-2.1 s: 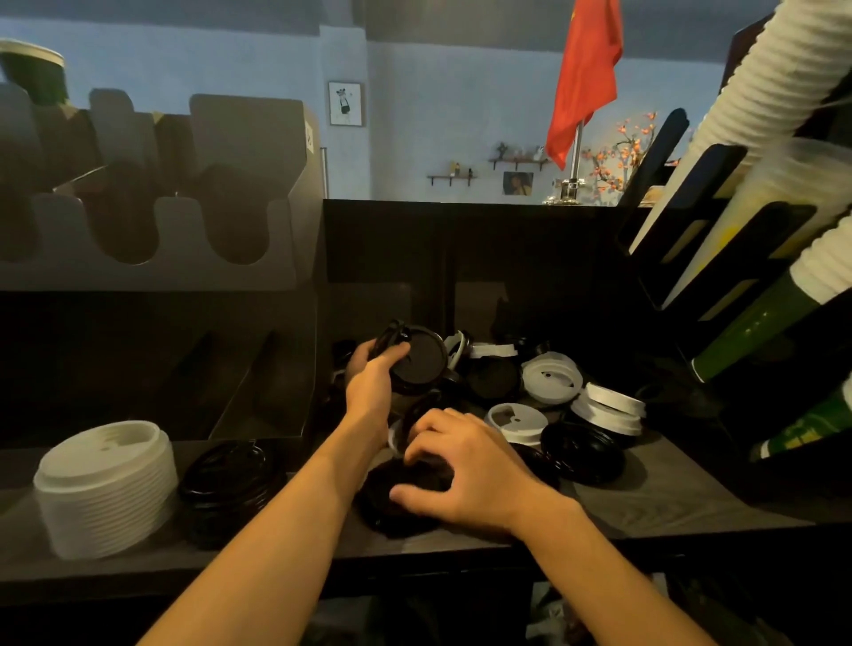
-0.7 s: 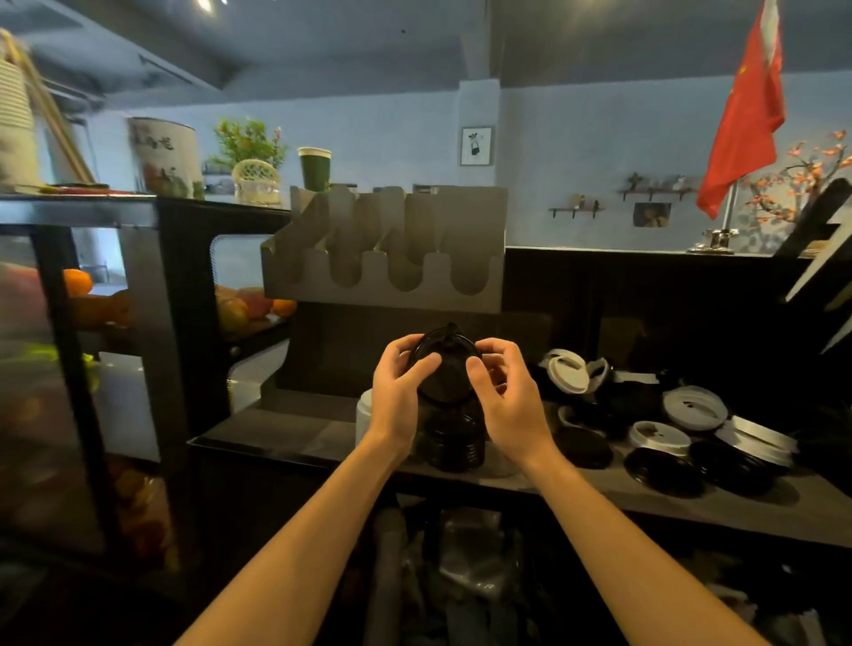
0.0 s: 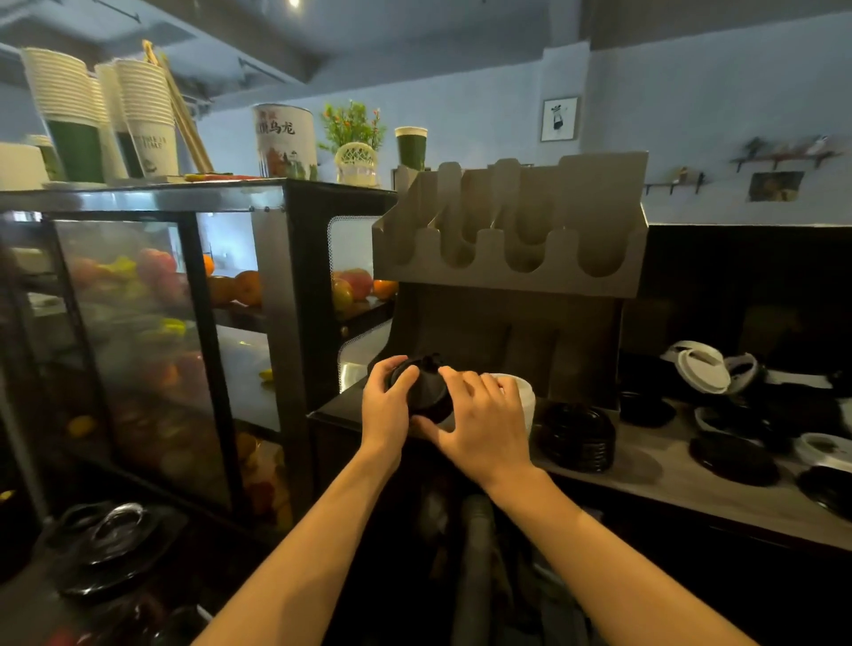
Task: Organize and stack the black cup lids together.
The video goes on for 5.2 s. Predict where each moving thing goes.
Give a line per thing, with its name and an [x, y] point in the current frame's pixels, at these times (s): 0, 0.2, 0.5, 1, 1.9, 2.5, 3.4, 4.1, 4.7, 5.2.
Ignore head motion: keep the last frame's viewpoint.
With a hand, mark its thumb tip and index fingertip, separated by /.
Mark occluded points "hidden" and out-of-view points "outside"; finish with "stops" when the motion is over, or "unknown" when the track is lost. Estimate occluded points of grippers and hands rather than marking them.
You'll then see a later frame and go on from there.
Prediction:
black cup lid: [422, 386] [424, 397] [434, 409] [436, 412] [432, 418] [464, 412] stops
black cup lid: [422, 389] [424, 399] [434, 411] [437, 414] [432, 421] hidden hidden hidden hidden hidden
black cup lid: [732, 458] [732, 458] [732, 458] [732, 458] [732, 458] [732, 458] [732, 458] [735, 425] [775, 438] [747, 420]
black cup lid: [828, 490] [828, 490] [828, 490] [828, 490] [828, 490] [828, 490] hidden [820, 467] [836, 421] [814, 435]
left hand: [411, 367]/[405, 356] [407, 375]/[408, 366] [422, 388]/[419, 381] [428, 390]/[426, 383] [421, 392]/[424, 383] [454, 367]/[460, 353] [779, 422]/[780, 408] [777, 446]/[721, 397] [785, 421]/[810, 418] [740, 404]/[754, 408]
right hand: [416, 414]/[444, 371] [414, 419]/[444, 388] [425, 426]/[456, 418] [439, 431]/[454, 419] [439, 423]/[428, 393] [481, 392]/[475, 379] [839, 442]/[838, 417] [806, 470]/[844, 414] [814, 406]/outside [787, 435]/[828, 405]

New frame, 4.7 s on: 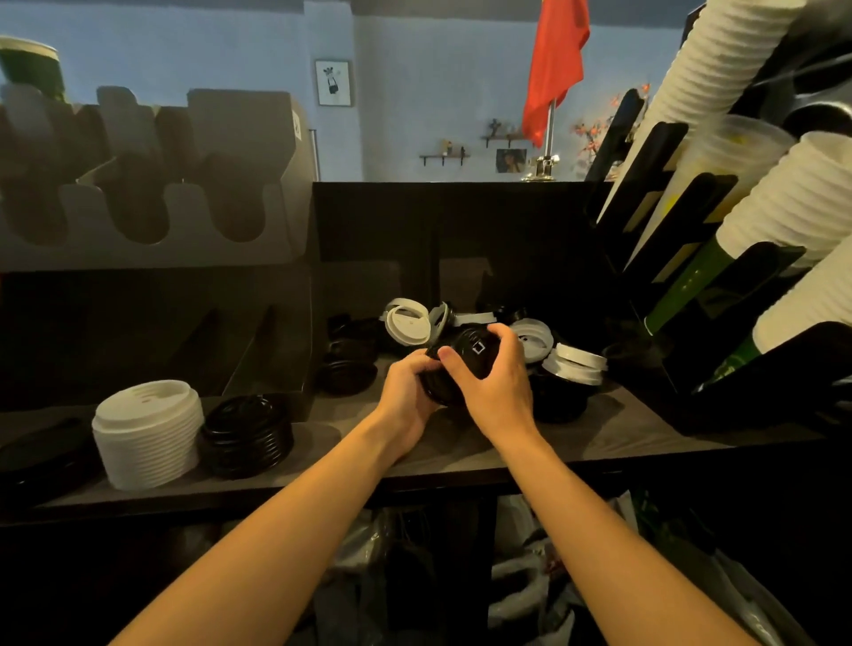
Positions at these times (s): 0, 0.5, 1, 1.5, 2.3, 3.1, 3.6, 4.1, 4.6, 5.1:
black cup lid: [437, 380] [418, 368] [424, 371] [429, 348] [20, 365] outside outside outside outside hidden
black cup lid: [473, 353] [460, 370] [449, 403] [444, 418] [444, 418] [444, 418] [444, 418] [444, 418] [444, 418] [463, 415]
left hand: [435, 363]/[454, 356] [406, 355]/[420, 356] [400, 350]/[401, 347] [401, 351]/[386, 328] outside outside outside [45, 326]/[46, 307] [404, 323]/[407, 303] [472, 392]/[449, 362]
right hand: [442, 347]/[490, 323] [433, 377]/[467, 341] [415, 404]/[463, 360] [402, 380]/[454, 323] [4, 415]/[68, 308] outside outside [86, 320]/[92, 316] [455, 318]/[453, 311] [498, 405]/[523, 361]

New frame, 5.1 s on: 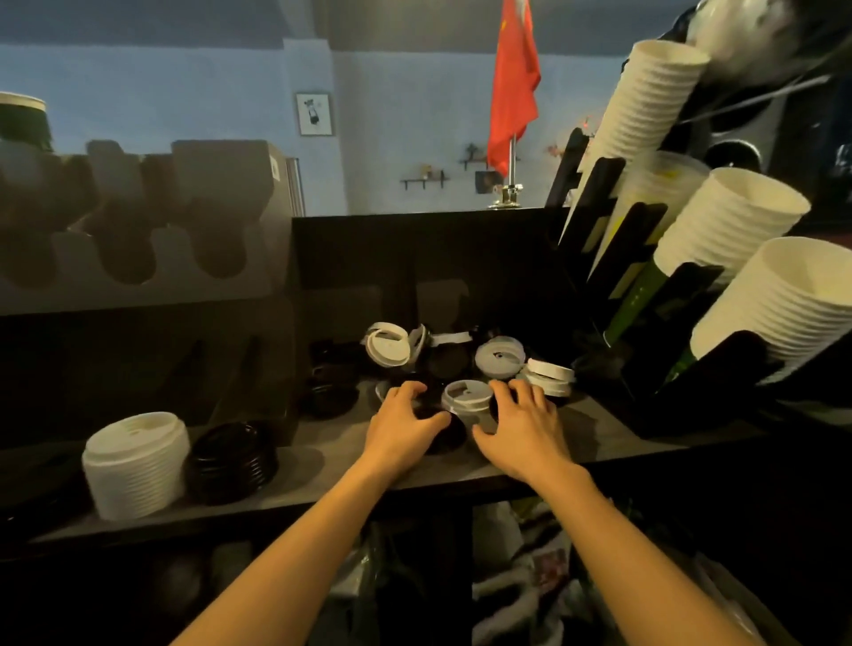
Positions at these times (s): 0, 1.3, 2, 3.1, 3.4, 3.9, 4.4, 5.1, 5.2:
black cup lid: [439, 432] [412, 396] [430, 409] [404, 369] [371, 371] [380, 378] [374, 378] [383, 373] [387, 372]
black cup lid: hidden [450, 378] [432, 404] [404, 367] [370, 371] [382, 378] [375, 378] [384, 371] [387, 371]
left hand: [447, 410]/[426, 383] [432, 399]/[409, 371] [425, 398]/[432, 387] [410, 360]/[403, 347] [367, 357]/[358, 352] [376, 365]/[371, 352] [367, 365]/[361, 351] [377, 358]/[368, 348] [382, 356]/[381, 342]
right hand: [473, 421]/[495, 378] [457, 383]/[470, 375] [437, 409]/[445, 381] [461, 372]/[463, 357] [421, 387]/[419, 349] [424, 390]/[428, 378] [411, 404]/[422, 379] [414, 385]/[445, 328] [411, 390]/[435, 331]

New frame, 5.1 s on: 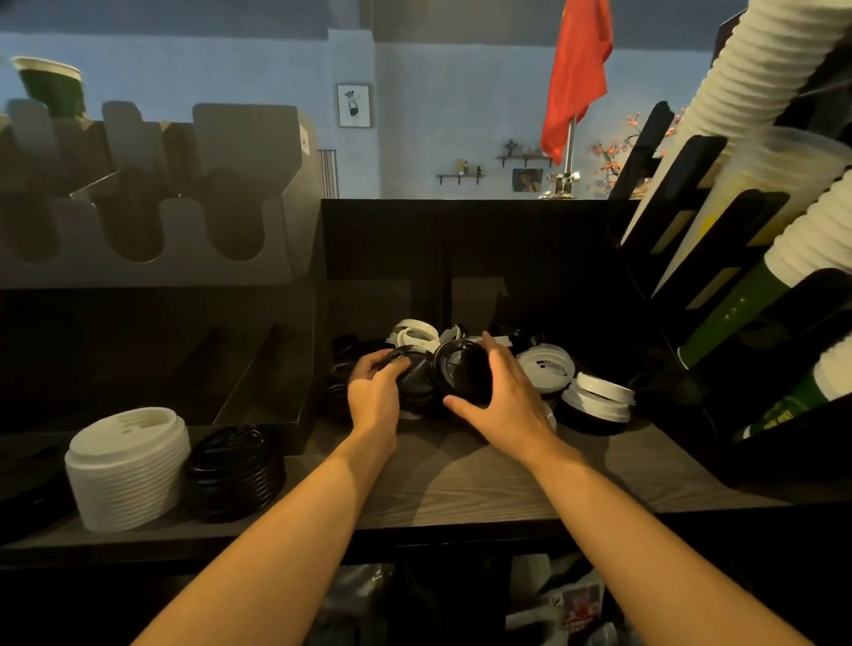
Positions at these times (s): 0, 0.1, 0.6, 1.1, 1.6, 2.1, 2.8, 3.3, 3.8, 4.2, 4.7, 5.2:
black cup lid: [410, 378] [414, 378] [436, 392] [439, 377] [406, 371] [408, 371] [405, 376] [442, 384] [444, 390] [451, 383] stops
black cup lid: [410, 376] [414, 375] [436, 391] [439, 376] [406, 370] [408, 369] [405, 375] [442, 383] [444, 389] [451, 382] stops
black cup lid: [462, 369] [455, 372] [439, 388] [440, 373] [406, 366] [408, 367] [405, 372] [442, 381] [444, 388] [451, 381] stops
black cup lid: hidden hidden hidden hidden [470, 390] [457, 404] [459, 363] [454, 379] [448, 386] [451, 378] stops
left hand: [404, 361]/[394, 349] [410, 359]/[410, 343] [442, 378]/[436, 348] [447, 368]/[436, 348] [412, 359]/[392, 342] [407, 359]/[394, 346] [401, 360]/[394, 351] [425, 363]/[444, 361] [435, 384]/[445, 366] [448, 378]/[447, 359] stops
right hand: [444, 395]/[484, 332] [441, 401]/[472, 334] [433, 425]/[444, 346] [433, 407]/[456, 333] [463, 394]/[459, 369] [438, 419]/[455, 397] [456, 390]/[481, 332] [442, 405]/[465, 343] [442, 418]/[448, 347] [462, 377]/[469, 344] [469, 373]/[473, 350] [474, 368]/[478, 346]

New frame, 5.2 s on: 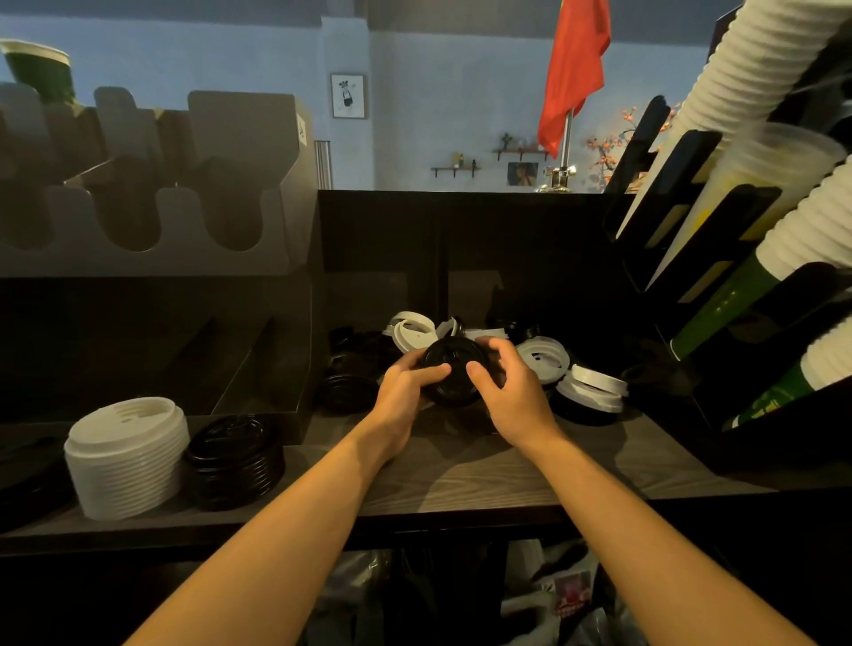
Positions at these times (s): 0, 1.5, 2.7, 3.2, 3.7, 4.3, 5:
black cup lid: [454, 370] [284, 407] [242, 435] [241, 440] [239, 435] [257, 433] [230, 426]
black cup lid: [454, 369] [284, 403] [242, 431] [241, 436] [239, 432] [257, 429] [230, 423]
black cup lid: [454, 368] [284, 397] [242, 426] [241, 432] [239, 428] [257, 425] [230, 419]
black cup lid: [454, 365] [283, 392] [240, 421] [239, 427] [237, 425] [256, 422] [230, 414]
left hand: [449, 370]/[446, 350] [297, 432]/[235, 362] [250, 456]/[220, 415] [244, 447]/[210, 420] [239, 449]/[216, 425] [243, 444]/[238, 417] [443, 411]/[434, 370]
right hand: [472, 360]/[476, 338] [304, 389]/[319, 389] [258, 398]/[277, 429] [247, 391]/[259, 415] [250, 402]/[259, 416] [263, 416]/[277, 402] [452, 388]/[452, 372]

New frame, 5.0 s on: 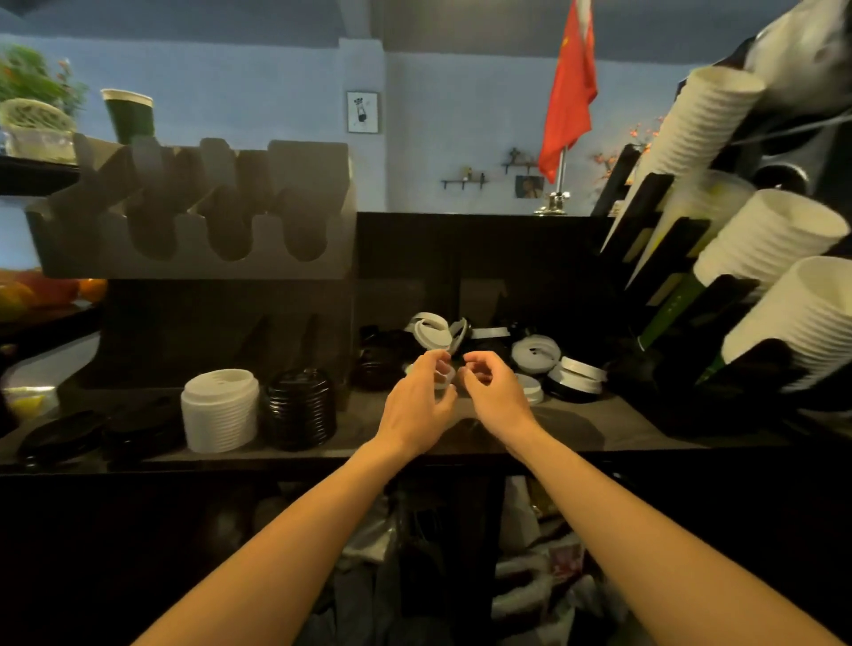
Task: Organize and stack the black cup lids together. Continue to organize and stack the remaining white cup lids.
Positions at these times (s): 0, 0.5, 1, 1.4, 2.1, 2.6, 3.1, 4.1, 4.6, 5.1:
white cup lid: [441, 377] [446, 376] [451, 375] [457, 355] [476, 356] [478, 350] [485, 358] [495, 364] [515, 362] [506, 362]
white cup lid: [527, 388] [527, 388] [499, 380] [498, 365] [493, 356] [502, 354] [498, 356] [505, 361] [522, 357] [511, 359]
left hand: [456, 381]/[449, 352] [466, 366]/[454, 341] [470, 377]/[457, 347] [467, 340]/[464, 347] [460, 358]/[475, 347] [471, 365]/[479, 353] [473, 342]/[500, 355] [507, 364]/[509, 361] [515, 348]/[511, 342] [509, 351]/[499, 348]
right hand: [462, 365]/[462, 354] [488, 371]/[507, 336] [476, 382]/[497, 342] [484, 371]/[501, 343] [469, 369]/[503, 336] [476, 366]/[514, 340] [476, 364]/[505, 335] [493, 372]/[513, 331] [564, 361]/[581, 351] [538, 377]/[573, 348]

